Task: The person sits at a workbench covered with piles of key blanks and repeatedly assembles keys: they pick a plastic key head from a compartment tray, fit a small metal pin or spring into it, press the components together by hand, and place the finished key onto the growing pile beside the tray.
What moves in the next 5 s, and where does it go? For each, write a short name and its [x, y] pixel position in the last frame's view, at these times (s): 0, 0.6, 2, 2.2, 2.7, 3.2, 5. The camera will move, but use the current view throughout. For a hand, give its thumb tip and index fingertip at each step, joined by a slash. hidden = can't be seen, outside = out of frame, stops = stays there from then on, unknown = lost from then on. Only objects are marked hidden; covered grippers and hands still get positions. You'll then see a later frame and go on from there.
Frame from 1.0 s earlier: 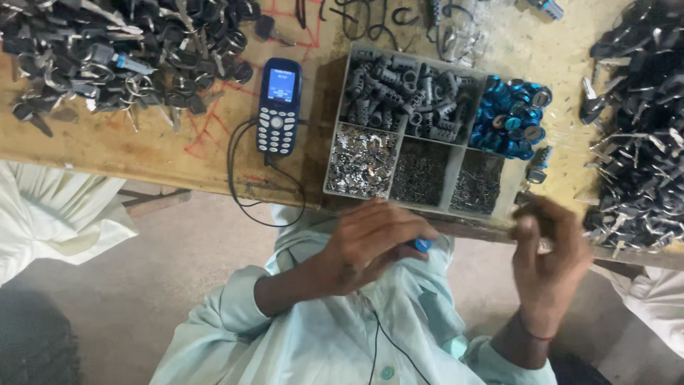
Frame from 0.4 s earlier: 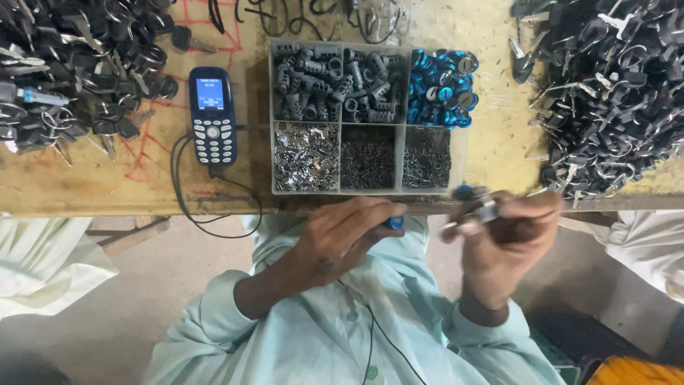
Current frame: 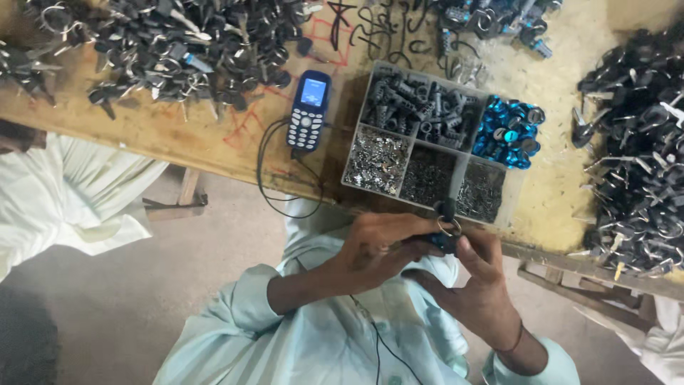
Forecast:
left hand: [435, 255]/[444, 228] [386, 323]/[395, 310] [380, 197]/[385, 172] [377, 199]/[384, 175] [373, 200]/[362, 171] [381, 200]/[370, 171] [399, 193]/[389, 161]
right hand: [417, 271]/[454, 233] [568, 194]/[596, 165] unknown

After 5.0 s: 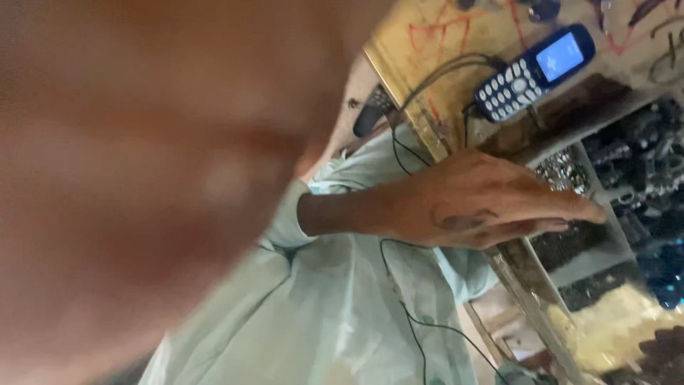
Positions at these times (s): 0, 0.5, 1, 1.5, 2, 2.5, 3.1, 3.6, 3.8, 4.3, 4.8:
left hand: [553, 236]/[602, 210] [549, 239]/[598, 219] [548, 239]/[592, 217] [524, 215]/[548, 200] [522, 218]/[561, 204] [528, 202]/[541, 193] [533, 214]/[571, 193] [512, 214]/[554, 209] [516, 219]/[548, 212] [538, 255]/[558, 245] [552, 263]/[565, 256]

